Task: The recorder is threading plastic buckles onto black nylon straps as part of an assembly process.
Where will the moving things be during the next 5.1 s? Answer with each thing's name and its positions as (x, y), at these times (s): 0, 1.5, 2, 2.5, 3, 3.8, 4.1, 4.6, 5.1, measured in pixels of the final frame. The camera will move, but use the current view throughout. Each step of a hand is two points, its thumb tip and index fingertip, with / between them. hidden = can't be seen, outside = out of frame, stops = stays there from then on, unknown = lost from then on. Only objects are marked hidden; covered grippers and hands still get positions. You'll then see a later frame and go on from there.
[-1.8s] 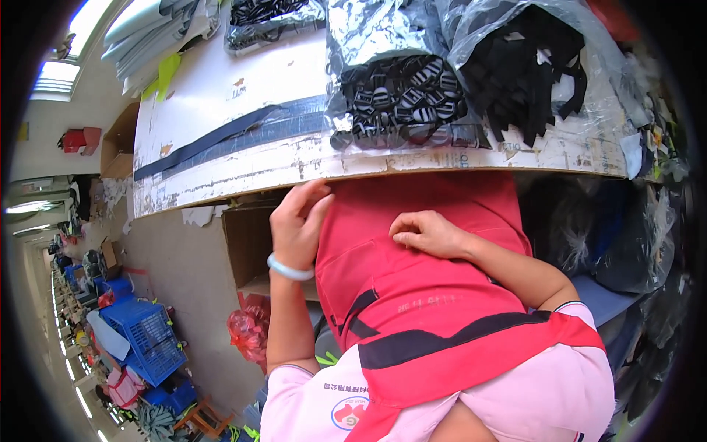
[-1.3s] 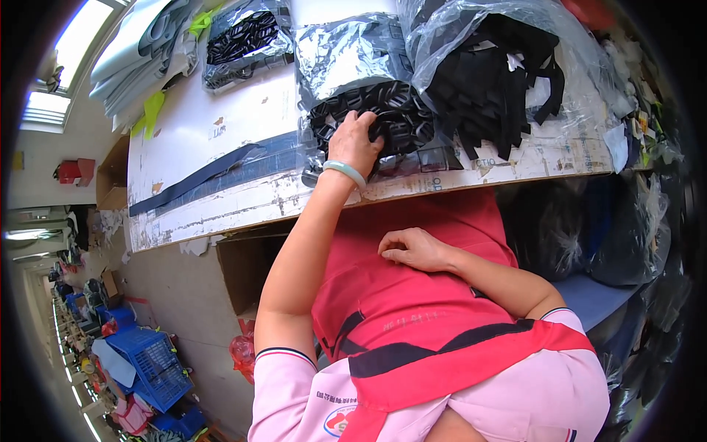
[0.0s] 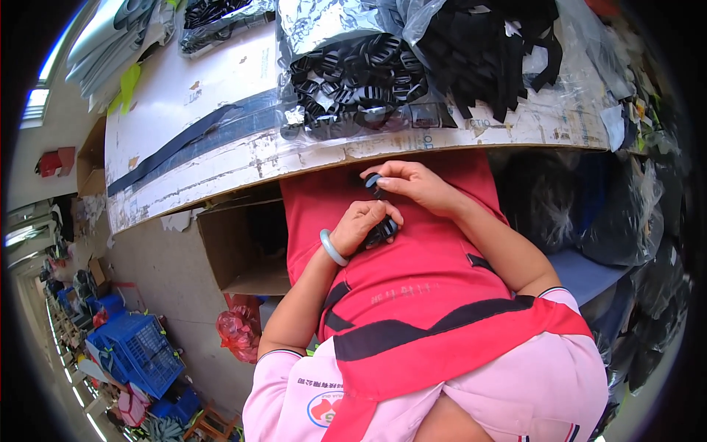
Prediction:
handful of black plastic buckles: (381, 231) (373, 219) (386, 226) (367, 211) (362, 199) (368, 206) (359, 205) (361, 221) (362, 239)
black plastic buckle: (373, 182) (397, 201) (407, 202) (377, 178) (385, 173) (378, 169) (384, 180) (395, 210) (398, 224)
black nylon strap: hidden hidden hidden (450, 101) (406, 199) (395, 179) (391, 198) (389, 217) (391, 208)
left hand: (373, 197)/(395, 222) (392, 209)/(394, 202) (400, 205)/(402, 208) (371, 181)/(381, 187) (383, 186)/(383, 174) (374, 175)/(377, 171) (377, 188)/(377, 177) (384, 217)/(391, 205) (386, 229)/(394, 220)
right hand: (384, 181)/(379, 184) (402, 200)/(397, 191) (429, 157)/(427, 147) (448, 125)/(445, 114) (400, 173)/(399, 185) (406, 183)/(412, 184) (395, 193)/(404, 202) (398, 200)/(398, 207) (397, 187)/(397, 187)

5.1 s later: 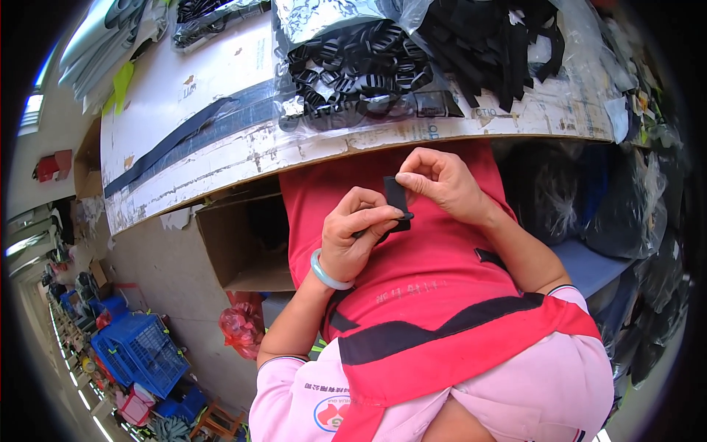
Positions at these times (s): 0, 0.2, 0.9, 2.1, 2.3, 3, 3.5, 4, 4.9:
handful of black plastic buckles: (367, 234) (364, 240) hidden (367, 215) (368, 208) (369, 199) (369, 208) (358, 199) (353, 219)
black plastic buckle: hidden hidden (352, 231) (378, 179) (381, 170) (389, 170) (382, 171) (384, 173) (395, 209)
black nylon strap: hidden hidden hidden (478, 98) (444, 145) (400, 200) (403, 193) (396, 190) (392, 197)
left hand: (392, 223)/(400, 213) (384, 231)/(392, 219) (373, 234)/(359, 183) (379, 186)/(385, 191) (381, 180)/(386, 185) (381, 185)/(382, 167) (373, 174)/(380, 168) (379, 182)/(378, 169) (386, 215)/(392, 203)
right hand: (402, 179)/(402, 179) (394, 176)/(396, 168) (355, 227)/(349, 219) (480, 113)/(486, 103) (459, 167)/(457, 158) (407, 160)/(400, 170) (395, 177)/(388, 173) (398, 180)/(405, 186) (402, 170)/(401, 174)

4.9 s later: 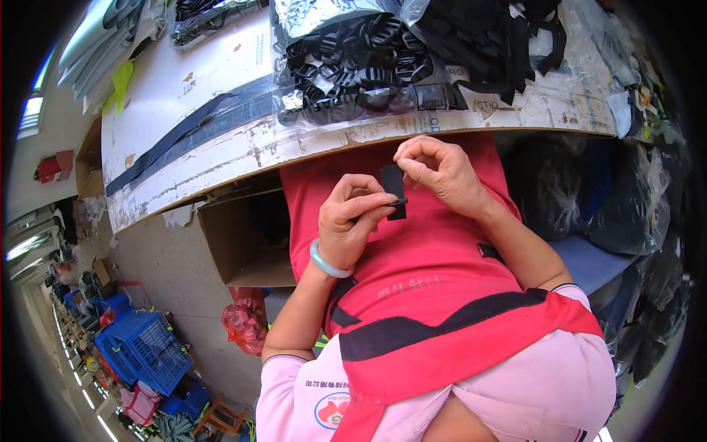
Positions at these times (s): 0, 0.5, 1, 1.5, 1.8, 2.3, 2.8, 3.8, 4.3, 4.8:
handful of black plastic buckles: (354, 213) (351, 224) (273, 233) (364, 218) (359, 219) (354, 208) (353, 217) (353, 228) (353, 235) (241, 264)
black plastic buckle: hidden hidden hidden (366, 184) (370, 184) (367, 172) (373, 169) (384, 199) (386, 212) hidden
black nylon strap: hidden hidden (469, 91) (421, 181) (404, 209) (398, 201) (387, 186) (382, 205) (381, 203) hidden
left hand: (387, 208)/(393, 196) (379, 216)/(385, 206) (256, 213)/(268, 199) (369, 185)/(371, 179) (354, 180)/(372, 189) (367, 188)/(369, 177) (365, 183)/(365, 167) (373, 206)/(375, 196) (376, 217)/(380, 207) (270, 253)/(256, 228)
right hand: (403, 163)/(403, 167) (387, 177)/(390, 165) (472, 92)/(467, 80) (403, 172)/(397, 170) (387, 193)/(383, 198) (385, 180)/(388, 193) (386, 170)/(382, 167) (386, 184)/(385, 191) (387, 183)/(390, 180) (362, 212)/(357, 201)

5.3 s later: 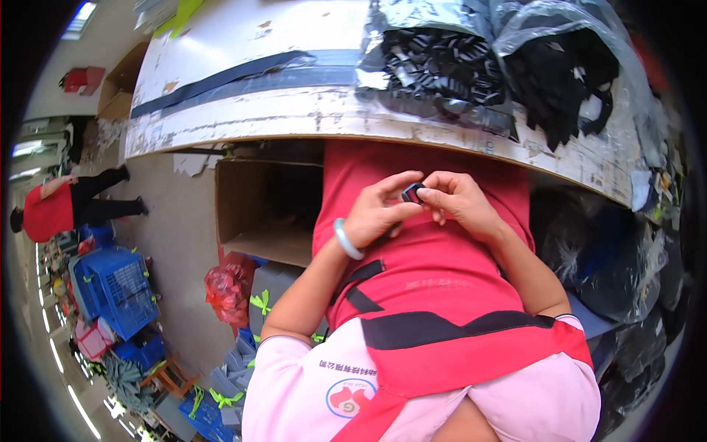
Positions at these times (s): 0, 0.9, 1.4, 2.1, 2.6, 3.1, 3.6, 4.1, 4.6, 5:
handful of black plastic buckles: (317, 214) (408, 203) (404, 183) (407, 194) (408, 201) (409, 192) (404, 203) (399, 215) (308, 214) (384, 207)
black plastic buckle: (412, 193) (423, 178) (435, 170) (438, 176) (436, 171) (437, 171) (434, 194) (430, 206) hidden hidden
black nylon strap: hidden (534, 103) (458, 218) (459, 211) (443, 176) (442, 189) (431, 190) (430, 190) hidden hidden
left hand: (418, 209)/(417, 178) (413, 172)/(419, 184) (431, 180)/(433, 175) (428, 186)/(432, 171) (422, 171)/(428, 170) (430, 179)/(432, 169) (425, 200)/(431, 193) (418, 207)/(424, 201) (313, 199)/(317, 185) (390, 179)/(404, 174)
right hand: (422, 194)/(422, 200) (522, 103)/(527, 91) (456, 183)/(449, 184) (454, 167)/(445, 173) (448, 183)/(448, 175) (445, 180)/(449, 186) (445, 181)/(441, 179) (438, 175)/(442, 173) (398, 208)/(396, 209) (418, 198)/(418, 197)

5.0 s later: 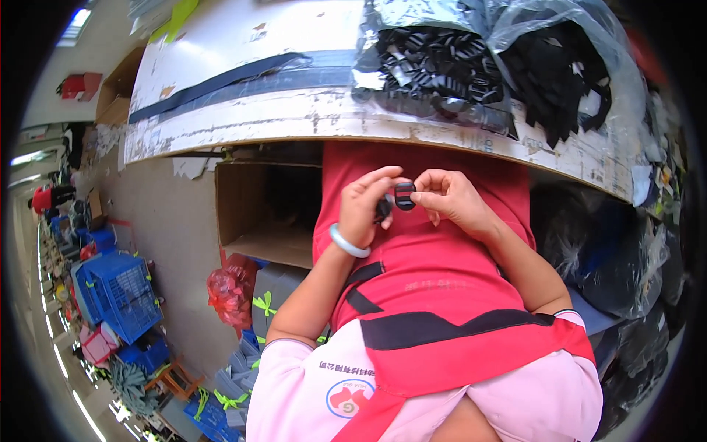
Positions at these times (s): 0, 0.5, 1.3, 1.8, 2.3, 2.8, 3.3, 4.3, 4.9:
handful of black plastic buckles: (382, 209) (405, 238) (409, 202) (413, 199) (401, 182) (405, 187) (409, 191) hidden (274, 214)
black plastic buckle: (404, 196) (428, 235) (420, 184) (426, 175) (424, 175) (436, 168) (431, 159) (432, 197) hidden
black nylon strap: hidden hidden (555, 129) (458, 194) (456, 206) (455, 194) (445, 176) (428, 197) hidden
left hand: (388, 180)/(401, 175) (427, 218)/(427, 235) (414, 173)/(427, 180) (419, 171)/(427, 177) (421, 180)/(421, 175) (428, 177)/(429, 165) (422, 160)/(427, 161) (423, 201)/(428, 194) (298, 217)/(296, 188)
right hand: (416, 198)/(416, 198) (437, 230)/(431, 225) (548, 129)/(555, 121) (460, 186)/(452, 187) (441, 179)/(441, 189) (449, 161)/(439, 155) (453, 175)/(452, 173) (440, 178)/(441, 175) (409, 193)/(407, 187)

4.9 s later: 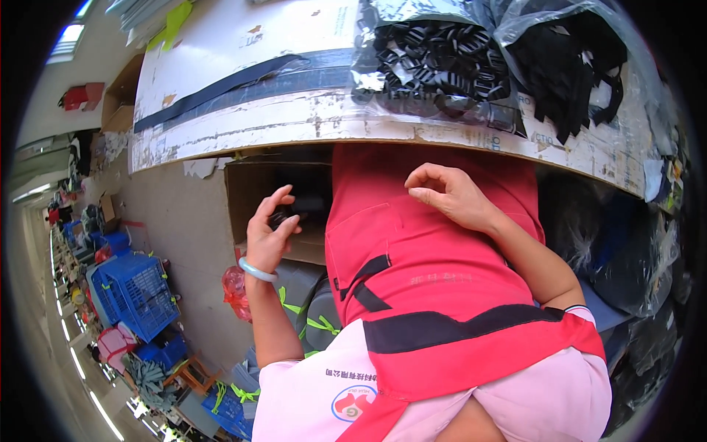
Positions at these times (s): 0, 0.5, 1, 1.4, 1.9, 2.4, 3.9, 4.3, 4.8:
handful of black plastic buckles: (281, 219) (374, 213) (409, 209) (415, 202) (411, 189) hidden (408, 199) (406, 201) (292, 221)
black plastic buckle: hidden (427, 183) (427, 188) (436, 176) (440, 171) (443, 176) (447, 189) (446, 201) hidden
black nylon strap: hidden hidden hidden (532, 114) (472, 223) (466, 206) (443, 195) (444, 195) hidden
left hand: (304, 220)/(301, 191) (395, 188)/(403, 171) (421, 184)/(424, 200) (432, 181)/(435, 192) (433, 185)/(437, 174) (435, 188)/(438, 178) (434, 194)/(441, 184) (433, 202)/(440, 195) (305, 217)/(307, 207)
right hand: (414, 194)/(412, 188) (432, 185)/(426, 183) (513, 133)/(512, 122) (528, 127)/(529, 116) (457, 177)/(454, 187) (455, 166)/(447, 162) (458, 178)/(449, 185) (455, 170)/(455, 170) (491, 150)/(491, 146)

